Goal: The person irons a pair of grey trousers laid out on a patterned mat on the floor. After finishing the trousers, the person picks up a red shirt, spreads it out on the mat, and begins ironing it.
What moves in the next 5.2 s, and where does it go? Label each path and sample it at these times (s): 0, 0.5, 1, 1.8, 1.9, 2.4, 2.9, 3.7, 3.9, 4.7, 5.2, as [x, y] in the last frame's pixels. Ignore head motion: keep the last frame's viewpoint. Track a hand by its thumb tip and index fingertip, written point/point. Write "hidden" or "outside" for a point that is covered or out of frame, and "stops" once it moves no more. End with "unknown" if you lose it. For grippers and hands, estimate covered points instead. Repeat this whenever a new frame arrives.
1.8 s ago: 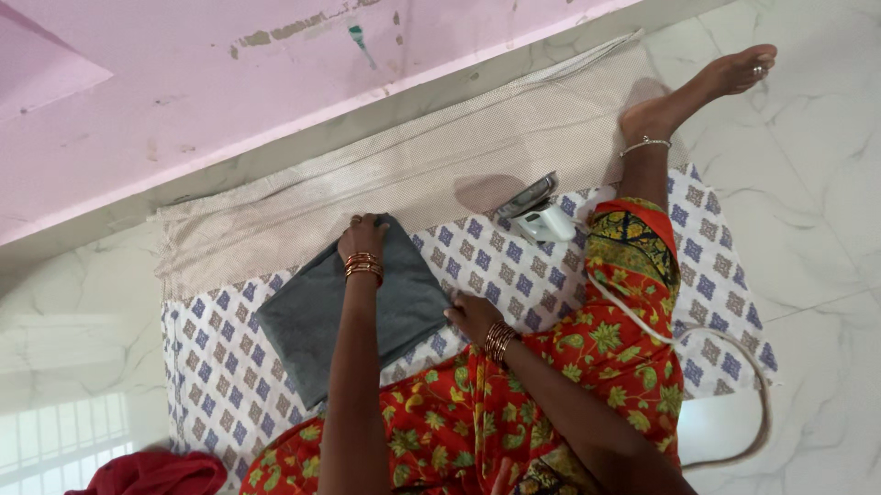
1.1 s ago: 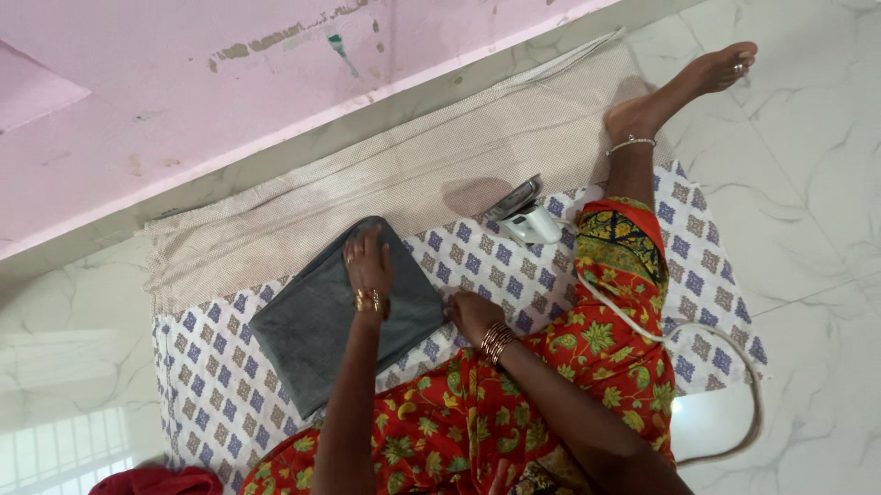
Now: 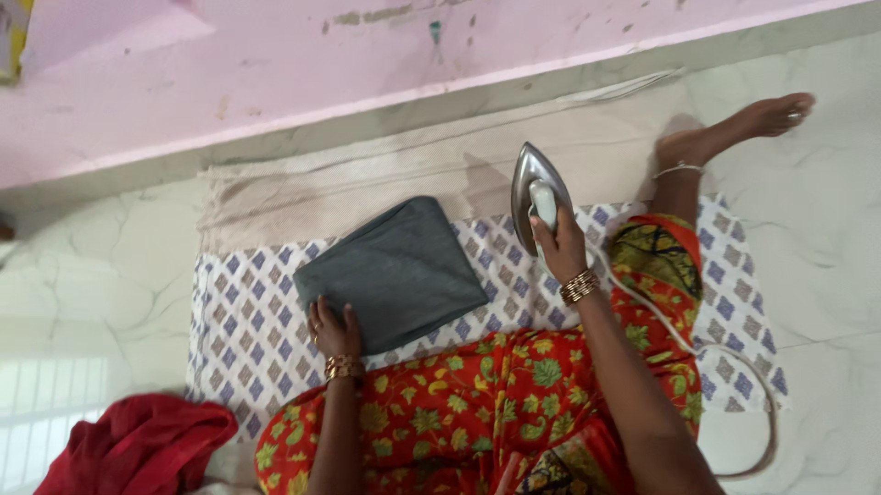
white and steel clothes iron: [541, 201] [383, 293] [368, 300] [400, 277] [399, 268] [424, 260] [432, 253] [455, 255] [453, 244] [462, 246] [483, 279]
left hand: [349, 306]/[319, 294] [302, 310]/[297, 290] [317, 301]/[312, 279] [351, 296]/[323, 276] [352, 296]/[323, 276] [353, 297]/[324, 277] [353, 295]/[324, 276] [356, 295]/[328, 275] [355, 294]/[327, 274] [355, 296]/[328, 276] [357, 302]/[326, 280]
right hand: [533, 222]/[541, 208] [372, 304]/[355, 275] [347, 303]/[364, 286] [382, 268]/[404, 265] [382, 260]/[405, 257] [410, 250]/[428, 248] [419, 240]/[439, 242] [446, 240]/[463, 242] [444, 228]/[460, 233] [451, 230]/[468, 235] [473, 262]/[489, 265]

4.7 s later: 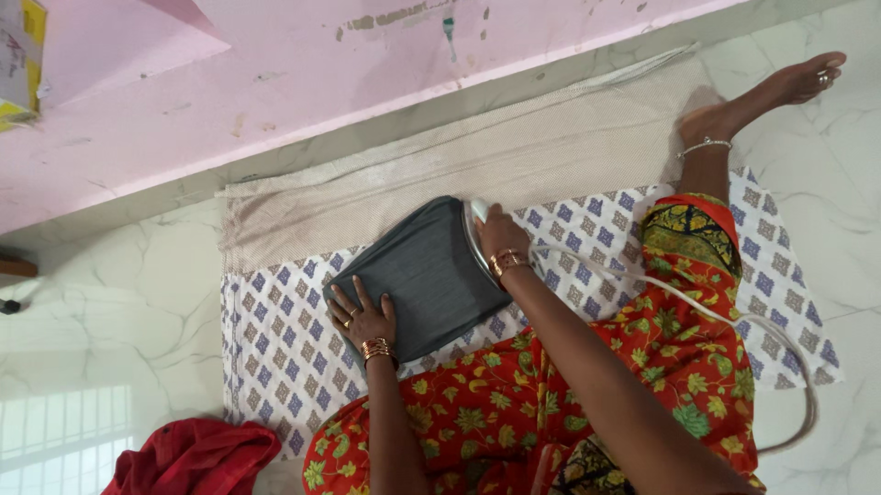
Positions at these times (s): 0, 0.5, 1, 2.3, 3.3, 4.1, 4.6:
white and steel clothes iron: [487, 234] [513, 266] [449, 289] [462, 305] [469, 259] [483, 239] [486, 229]
left hand: [383, 294]/[353, 276] [386, 300]/[352, 281] [344, 303]/[337, 294] [365, 299]/[339, 291] [378, 297]/[347, 282] stops
right hand: [476, 218]/[493, 222] [503, 250]/[519, 251] [444, 298]/[438, 286] [454, 317]/[459, 295] [455, 254]/[477, 247] [472, 230]/[495, 227] [476, 216]/[495, 214]

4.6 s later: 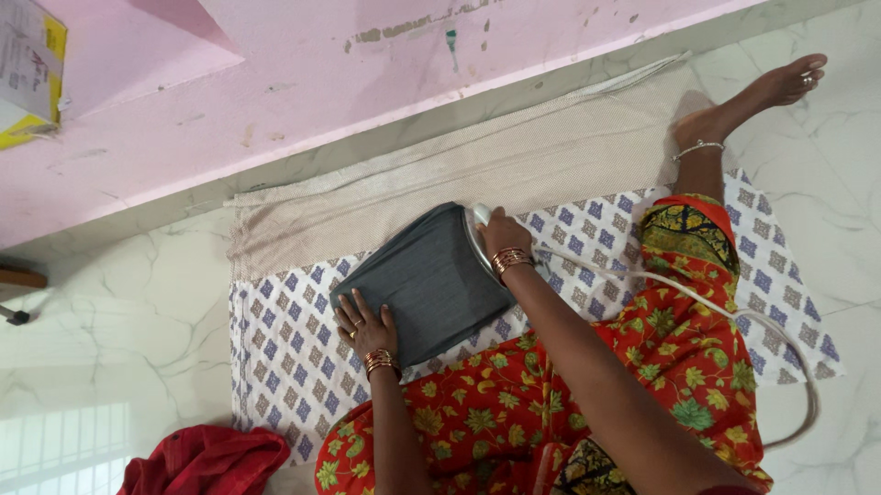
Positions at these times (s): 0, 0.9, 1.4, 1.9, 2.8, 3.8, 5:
folded grey trousers: [421, 286] [421, 286] [421, 286] [421, 286] [421, 286] [421, 286] [399, 256]
white and steel clothes iron: [489, 237] [506, 254] [551, 280] [602, 250] [589, 167] [590, 210] [590, 213]
left hand: [383, 305]/[353, 290] [386, 307]/[355, 292] [436, 317]/[407, 298] [492, 338]/[477, 308] [494, 337]/[478, 308] [474, 328]/[480, 299] [392, 288]/[378, 268]
right hand: [478, 224]/[498, 222] [496, 243]/[513, 242] [543, 270]/[562, 268] [598, 239]/[621, 237] [591, 182]/[598, 176] [586, 246]/[617, 224] [515, 324]/[507, 317]

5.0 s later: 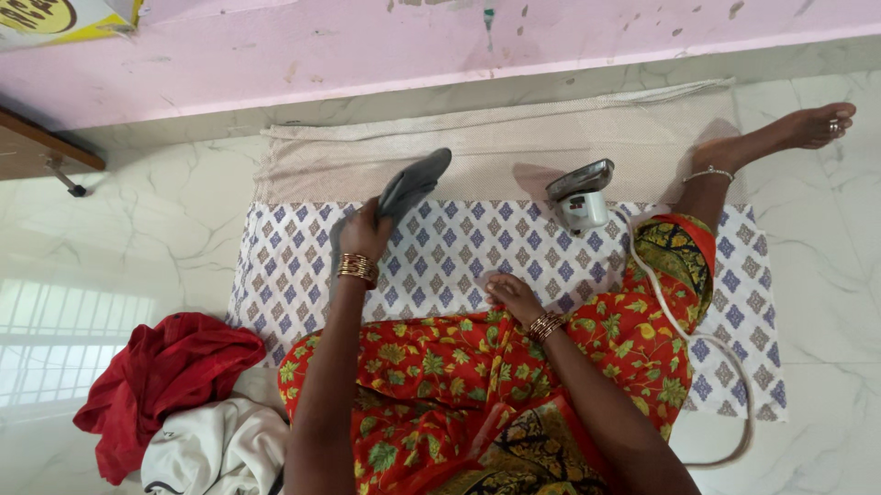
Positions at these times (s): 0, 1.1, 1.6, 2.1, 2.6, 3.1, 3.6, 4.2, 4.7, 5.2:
folded grey trousers: [402, 194] [518, 324] [715, 357] outside [826, 428] stops
left hand: [388, 219]/[380, 198] [514, 326]/[532, 300] [492, 279]/[493, 253] [410, 297]/[413, 285] [416, 307]/[419, 296] [295, 316]/[294, 307] [309, 298]/[305, 290] [365, 145]/[347, 139] [361, 126]/[338, 114] [478, 138]/[474, 122]
right hand: [493, 286]/[488, 280] [546, 367]/[557, 294] [741, 372]/[769, 357] outside [775, 438]/[826, 433] [758, 445]/[800, 450] [602, 294]/[603, 274] [492, 264]/[493, 235] [488, 257]/[488, 228] [488, 265]/[490, 236]

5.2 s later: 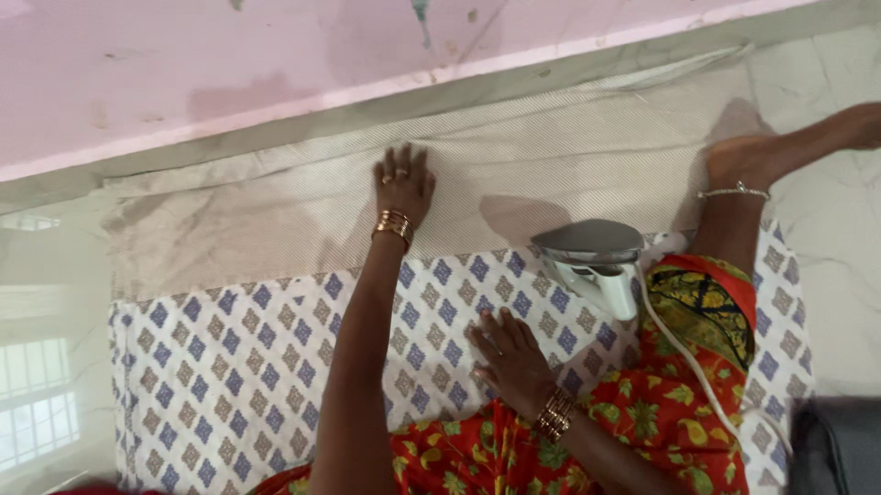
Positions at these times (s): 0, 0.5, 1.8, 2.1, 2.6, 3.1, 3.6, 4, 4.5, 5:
white and steel clothes iron: [592, 265] [592, 265] [592, 265] [592, 265] [571, 240] [614, 243] [621, 238] [621, 243] [625, 254] [639, 290]
left hand: [431, 175]/[421, 150] [484, 160]/[472, 131] outside outside outside outside outside outside outside outside
right hand: [476, 367]/[472, 326] [480, 369]/[476, 326] [581, 362]/[585, 339] [599, 332]/[631, 291] [571, 278]/[589, 256] [607, 274]/[633, 256] [607, 267]/[636, 252] [606, 270]/[638, 254] [602, 279]/[658, 256] [597, 363]/[606, 348]

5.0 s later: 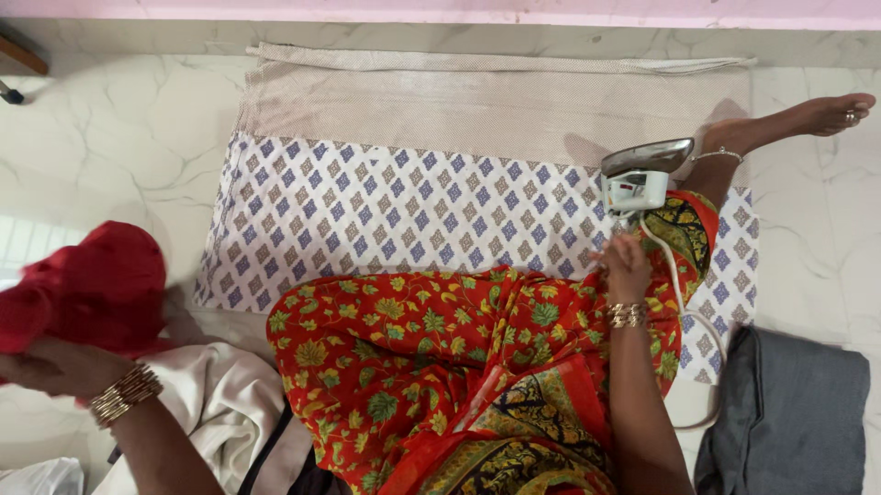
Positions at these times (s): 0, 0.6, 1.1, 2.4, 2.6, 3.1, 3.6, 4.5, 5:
red shirt: [85, 296] [402, 245] [408, 239] [518, 285] [525, 306] [494, 310] [461, 321] [444, 288] [446, 295]
left hand: [23, 336]/[19, 318] [534, 381]/[551, 369] [408, 244]/[401, 217] [409, 311]/[423, 274] [396, 376]/[409, 341] [462, 295]/[435, 246] [341, 282]/[340, 268] [145, 362]/[149, 358] [191, 333]/[186, 315]
right hand: [604, 239]/[611, 236] [529, 285]/[530, 259] [549, 268]/[547, 248] [591, 252]/[566, 234] [594, 260]/[570, 240] [482, 377]/[465, 321] [513, 310]/[506, 285] [624, 207]/[631, 194] [609, 259]/[638, 227]

